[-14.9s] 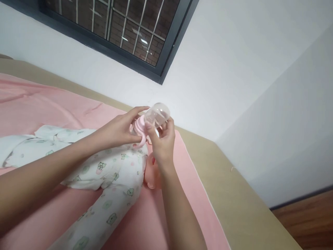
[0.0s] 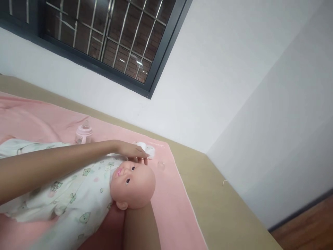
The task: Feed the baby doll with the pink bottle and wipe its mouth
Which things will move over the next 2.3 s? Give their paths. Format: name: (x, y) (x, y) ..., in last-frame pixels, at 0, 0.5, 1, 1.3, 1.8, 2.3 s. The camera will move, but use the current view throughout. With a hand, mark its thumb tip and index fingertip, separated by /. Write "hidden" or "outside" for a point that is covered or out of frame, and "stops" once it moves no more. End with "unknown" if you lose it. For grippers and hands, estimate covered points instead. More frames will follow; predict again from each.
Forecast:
white tissue: (142, 147) (142, 147) (142, 147) (142, 147) (142, 147) (138, 154)
left hand: (152, 160)/(146, 168) (155, 169)/(149, 174) (159, 173)/(155, 177) (159, 164)/(148, 175) (141, 144)/(137, 149) (144, 150)/(142, 143)

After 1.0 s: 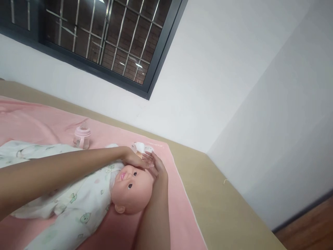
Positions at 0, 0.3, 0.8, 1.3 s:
baby doll in white pajamas: (70, 193) (71, 192) (70, 184) (70, 184)
white tissue: (140, 147) (140, 147) (140, 147) (136, 154)
left hand: (156, 171)/(153, 176) (156, 163)/(146, 174) (138, 143)/(135, 148) (141, 149)/(140, 143)

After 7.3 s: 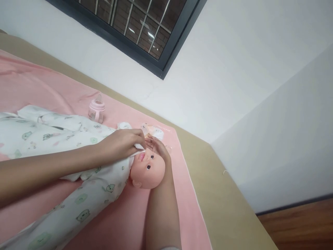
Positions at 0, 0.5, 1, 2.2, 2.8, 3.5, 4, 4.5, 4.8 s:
pink baby bottle: (97, 110) (97, 110) (97, 110) (97, 110) (97, 108) (97, 107) (96, 109) (97, 108) (101, 103)
clear bottle cap: hidden hidden hidden hidden hidden (171, 145) (171, 145) (171, 145) (175, 140)
white tissue: (138, 149) (139, 157) (140, 151) (160, 120) (152, 128) (152, 138) stops
left hand: (140, 148)/(144, 151) (138, 154)/(144, 160) (136, 148)/(145, 154) (134, 123)/(134, 122) (123, 110)/(122, 111) (108, 108)/(96, 90) (97, 114)/(100, 101) (98, 114)/(98, 101) (108, 106)/(105, 91)

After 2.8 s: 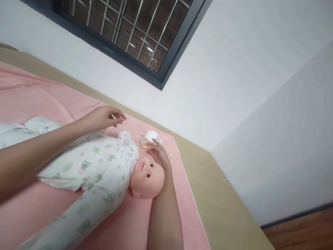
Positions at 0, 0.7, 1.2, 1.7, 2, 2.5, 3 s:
pink baby bottle: (99, 119) (99, 117) (99, 119) (100, 118) (104, 114) (133, 128) (134, 129)
clear bottle cap: hidden (170, 153) (170, 154) (170, 153) (174, 148) (170, 118) (147, 121)
white tissue: (151, 136) (152, 146) (152, 146) (152, 146) (152, 146) (152, 146) hidden
left hand: (125, 121)/(124, 121) (111, 118)/(100, 101) (100, 124)/(102, 112) (100, 124)/(101, 111) (110, 116)/(108, 103) (133, 134)/(140, 114) (138, 138)/(142, 114)
right hand: (153, 144)/(153, 140) (176, 148)/(174, 147) (166, 154)/(170, 151) (165, 153)/(171, 150) (170, 145)/(178, 146) (165, 121)/(175, 109) (132, 129)/(153, 107)

